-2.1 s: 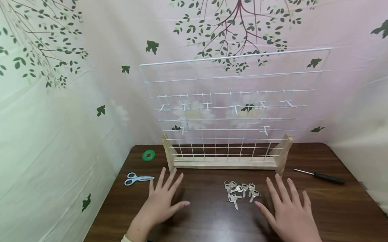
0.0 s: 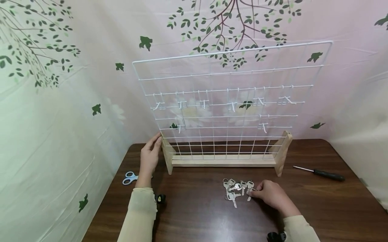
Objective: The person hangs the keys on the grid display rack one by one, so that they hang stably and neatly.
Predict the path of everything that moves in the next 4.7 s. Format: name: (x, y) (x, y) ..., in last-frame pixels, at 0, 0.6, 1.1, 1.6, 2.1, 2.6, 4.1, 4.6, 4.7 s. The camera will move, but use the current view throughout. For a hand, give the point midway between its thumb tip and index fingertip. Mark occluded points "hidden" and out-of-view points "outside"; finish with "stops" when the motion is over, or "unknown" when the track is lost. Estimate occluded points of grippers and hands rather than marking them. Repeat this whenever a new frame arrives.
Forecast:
silver key with ring: (250, 194) (252, 196) (253, 194) (243, 182) (230, 170) (208, 163) (152, 121) stops
right hand: (258, 198) (258, 198) (257, 193) (247, 181) (230, 169) (211, 162) (151, 115) stops

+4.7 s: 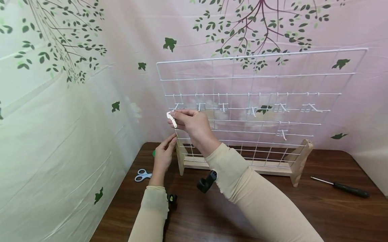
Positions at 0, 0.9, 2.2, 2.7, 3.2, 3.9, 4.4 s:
silver key with ring: (172, 119) (177, 117) stops
right hand: (173, 112) (179, 115) (270, 157) (274, 182) (271, 191) stops

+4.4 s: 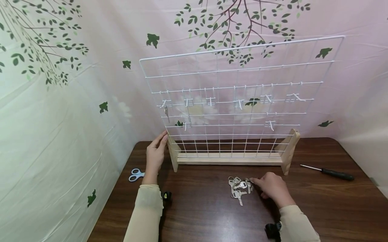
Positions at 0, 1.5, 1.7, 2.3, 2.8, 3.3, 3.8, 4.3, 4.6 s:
silver key with ring: (251, 184) (255, 183) (254, 183) (253, 181) (254, 183) (252, 183) (249, 176) (243, 170) (232, 168)
right hand: (260, 186) (258, 185) (259, 185) (259, 182) (257, 184) (256, 183) (254, 174) (248, 167) (237, 165)

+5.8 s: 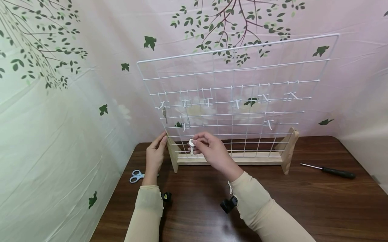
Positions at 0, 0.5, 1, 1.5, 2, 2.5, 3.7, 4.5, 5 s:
silver key with ring: (192, 146) (184, 141) (184, 140) (184, 140) (186, 134) stops
right hand: (195, 142) (188, 135) (187, 135) (187, 134) (191, 134) (220, 138) (260, 180) (254, 188) (253, 188)

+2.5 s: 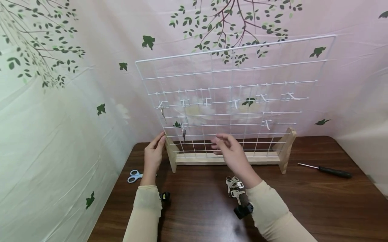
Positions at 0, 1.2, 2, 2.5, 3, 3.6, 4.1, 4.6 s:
silver key with ring: (247, 187) (247, 187) (247, 186) (246, 185) (246, 188) (247, 190) (247, 189) (233, 180)
right hand: (219, 138) (258, 180) (252, 187) (251, 187) (251, 189) (252, 189) (249, 186) (235, 178)

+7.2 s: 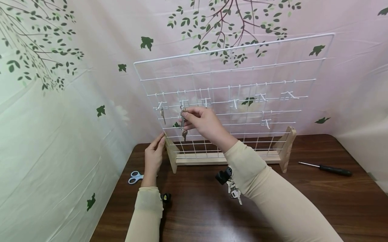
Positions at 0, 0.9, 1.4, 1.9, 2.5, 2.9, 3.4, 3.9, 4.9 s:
right hand: (184, 114) (210, 123) (234, 145) (246, 173) (244, 188) (244, 187) (246, 185) stops

